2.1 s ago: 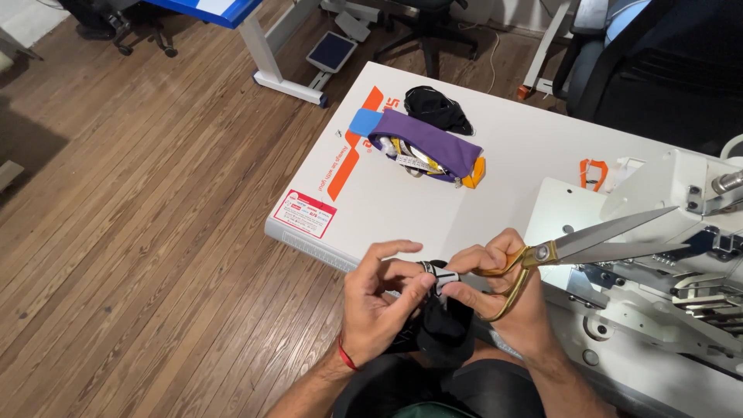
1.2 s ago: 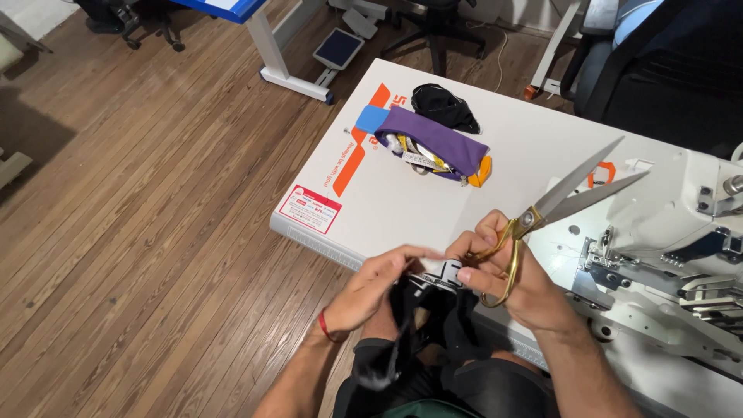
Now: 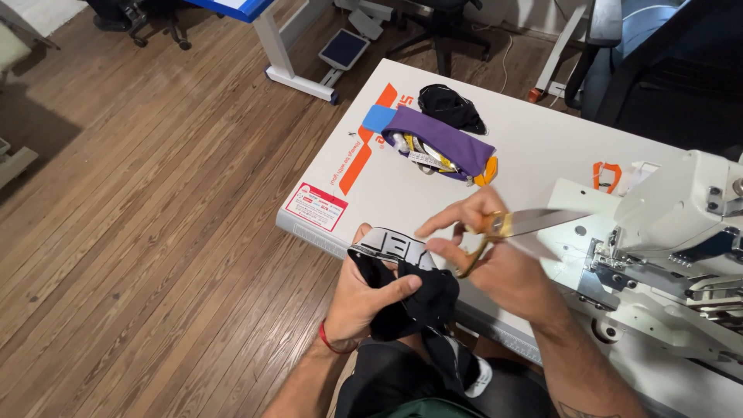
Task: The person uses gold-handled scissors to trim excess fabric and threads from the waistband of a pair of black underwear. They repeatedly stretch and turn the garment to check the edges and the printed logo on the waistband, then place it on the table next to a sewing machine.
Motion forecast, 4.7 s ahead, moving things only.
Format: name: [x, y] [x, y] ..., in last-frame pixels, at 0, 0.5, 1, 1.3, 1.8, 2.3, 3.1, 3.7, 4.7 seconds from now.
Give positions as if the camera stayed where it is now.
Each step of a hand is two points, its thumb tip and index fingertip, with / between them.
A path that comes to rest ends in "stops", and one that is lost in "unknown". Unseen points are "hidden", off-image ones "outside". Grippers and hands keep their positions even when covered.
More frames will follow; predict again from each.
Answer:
gold-handled scissors: [499, 225] [528, 316] [434, 187] [416, 203] [401, 238] stops
black underwear with logo waistband: [412, 293] [405, 291] [378, 293] [364, 301] [365, 303] [411, 302] [437, 280] [403, 296] [491, 279]
left hand: [418, 279]/[387, 260] [413, 274]/[385, 248] [386, 288]/[347, 258] [356, 288]/[328, 271] [344, 303]/[332, 282] [395, 300]/[369, 253] [410, 245]/[393, 233] [375, 279]/[331, 271] [471, 319]/[457, 259]
right hand: [427, 242]/[469, 232] [444, 262]/[500, 284] [440, 211]/[448, 202] [434, 221]/[446, 216] [433, 210]/[432, 221] [431, 259]/[419, 257] [485, 285]/[467, 271] [473, 284]/[455, 252] [468, 192]/[471, 180]

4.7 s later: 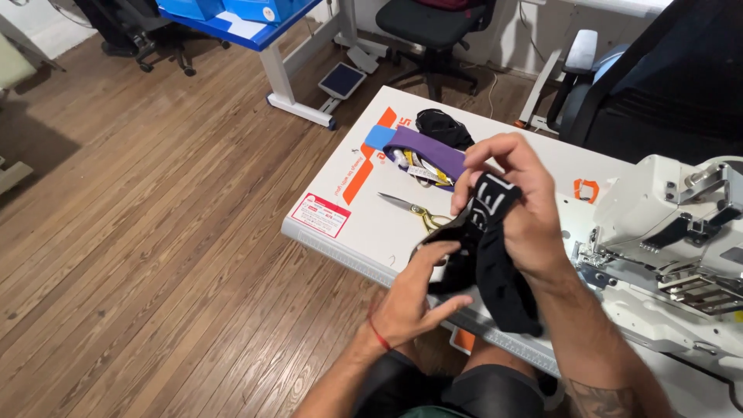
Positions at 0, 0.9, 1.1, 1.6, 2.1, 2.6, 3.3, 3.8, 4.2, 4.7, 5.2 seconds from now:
black underwear with logo waistband: [488, 255] [363, 289] [371, 291] [372, 259] [383, 265] [442, 312] [428, 283] [431, 280] [412, 284] [395, 309] [429, 302]
left hand: [470, 299]/[457, 247] [260, 241]/[270, 256] [261, 239]/[243, 252] [180, 214]/[196, 228] [216, 158]/[208, 193] [361, 241]/[354, 222] [449, 313]/[422, 265] [391, 262]/[398, 271] [426, 270]/[415, 275] [331, 233]/[320, 268] [379, 265]/[365, 273]
right hand: [469, 175]/[471, 166] [476, 256]/[480, 254] [498, 226]/[494, 231] [540, 208]/[553, 204] [564, 225]/[566, 189] [451, 269]/[429, 201] [446, 254]/[432, 179] [448, 242]/[453, 161] [420, 243]/[424, 170] [421, 307]/[408, 283] [484, 311]/[482, 293]

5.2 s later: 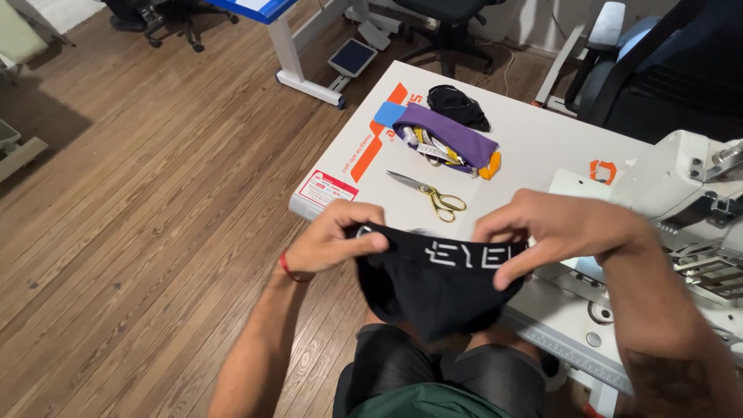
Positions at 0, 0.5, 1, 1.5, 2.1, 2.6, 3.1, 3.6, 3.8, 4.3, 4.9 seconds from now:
black underwear with logo waistband: [439, 279] [429, 235] [428, 226] [436, 229] [441, 223] [439, 229] [441, 230] [445, 234] [444, 227] [450, 229] [459, 250]
left hand: [388, 241]/[374, 249] [354, 205]/[318, 200] [356, 179]/[320, 183] [385, 211]/[343, 202] [366, 185]/[321, 187] [335, 180]/[306, 187] [327, 175]/[297, 190] [371, 198]/[303, 191] [348, 180]/[285, 184] [349, 177]/[313, 178] [393, 225]/[339, 201]
right hand: [495, 289]/[493, 271] [515, 210]/[505, 200] [530, 187]/[535, 190] [536, 202]/[509, 170] [538, 216]/[533, 209] [595, 188]/[576, 196] [606, 179]/[578, 195] [551, 220]/[591, 210] [569, 206]/[613, 181] [579, 180]/[609, 164] [572, 221]/[578, 190]

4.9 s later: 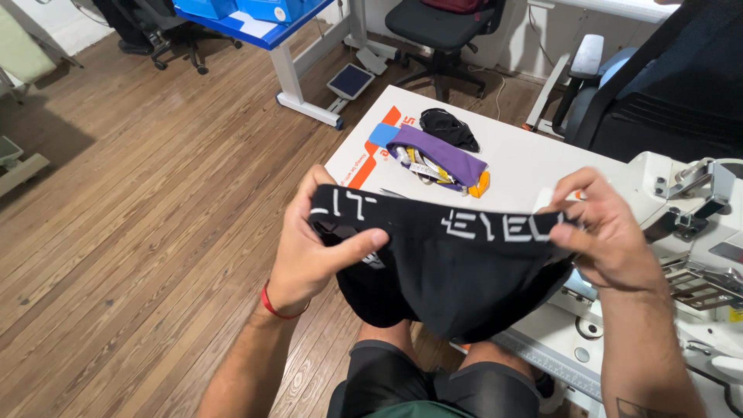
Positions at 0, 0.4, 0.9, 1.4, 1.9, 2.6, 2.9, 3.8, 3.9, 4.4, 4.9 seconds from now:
black underwear with logo waistband: [447, 258] [421, 297] [447, 298] [477, 301] [479, 300] [485, 315] [479, 313] [488, 313] [488, 315] [480, 312] [472, 309]
left hand: [384, 233]/[334, 210] [443, 277]/[415, 251] [433, 278]/[434, 263] [458, 339]/[454, 324] [452, 322]/[456, 314] [454, 329]/[456, 327] [449, 332]/[456, 339] [469, 348]/[474, 334] [461, 353]/[473, 337] [445, 334]/[465, 339] [471, 317]/[449, 297]
right hand: [552, 232]/[558, 204] [458, 275]/[453, 259] [457, 273]/[459, 266] [488, 309]/[486, 327] [489, 310]/[482, 330] [523, 348]/[491, 352] [508, 342]/[506, 358] [551, 363]/[510, 364] [562, 360]/[517, 365] [520, 326]/[504, 343] [469, 283]/[473, 270]

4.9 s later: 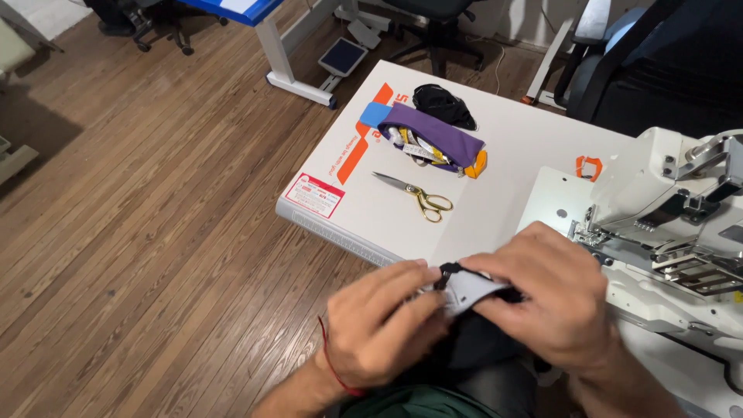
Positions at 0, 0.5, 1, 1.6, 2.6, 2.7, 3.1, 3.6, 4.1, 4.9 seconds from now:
black underwear with logo waistband: [467, 308] [442, 325] [445, 295] [393, 220] [341, 134] [340, 149] [381, 197] [398, 224] stops
left hand: [465, 317]/[441, 296] [448, 302]/[411, 282] [411, 272]/[395, 223] [272, 210]/[265, 181] [127, 96]/[104, 30] [149, 93]/[120, 50] [266, 166]/[259, 145] [346, 183]/[346, 168] [366, 251]/[358, 246] [295, 228]/[298, 231]
right hand: [463, 279]/[468, 265] [471, 303]/[475, 310] [494, 294]/[494, 296] [517, 196]/[501, 130] [511, 33]/[516, 19] [503, 57]/[508, 43] [487, 157]/[478, 141] [473, 171]/[474, 166] [435, 249]/[441, 250] [446, 252]/[447, 256]

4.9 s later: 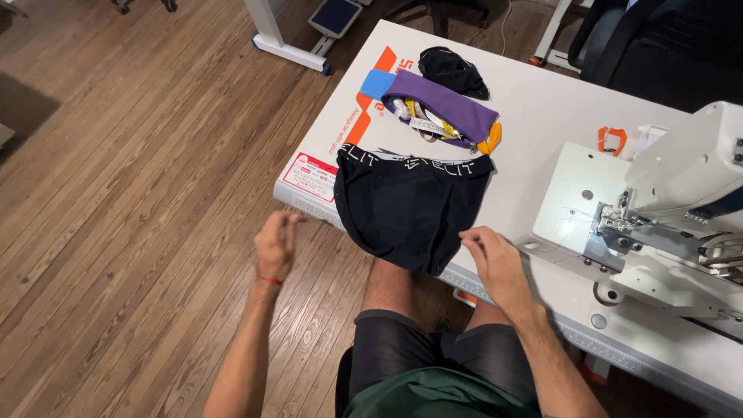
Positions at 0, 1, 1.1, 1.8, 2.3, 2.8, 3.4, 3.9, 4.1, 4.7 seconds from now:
black underwear with logo waistband: [412, 209] [410, 203] [409, 203] [411, 205] [411, 207] [410, 204] [409, 218] [403, 220] [403, 226] [399, 140]
left hand: [299, 217]/[302, 220] [393, 257]/[380, 242] [394, 253]/[382, 245] [392, 245]/[398, 238] [391, 248]/[395, 247] [394, 256]/[390, 245] [383, 184]/[381, 165] [363, 183]/[358, 173] [344, 190]/[334, 183] [196, 89]/[213, 113]
right hand: [464, 241]/[465, 245] [424, 254]/[444, 232] [425, 247]/[440, 228] [422, 226]/[421, 227] [426, 228]/[425, 230] [424, 255]/[448, 232] [424, 187]/[426, 162] [426, 192]/[447, 188] [443, 207]/[474, 210] [539, 144]/[561, 108]

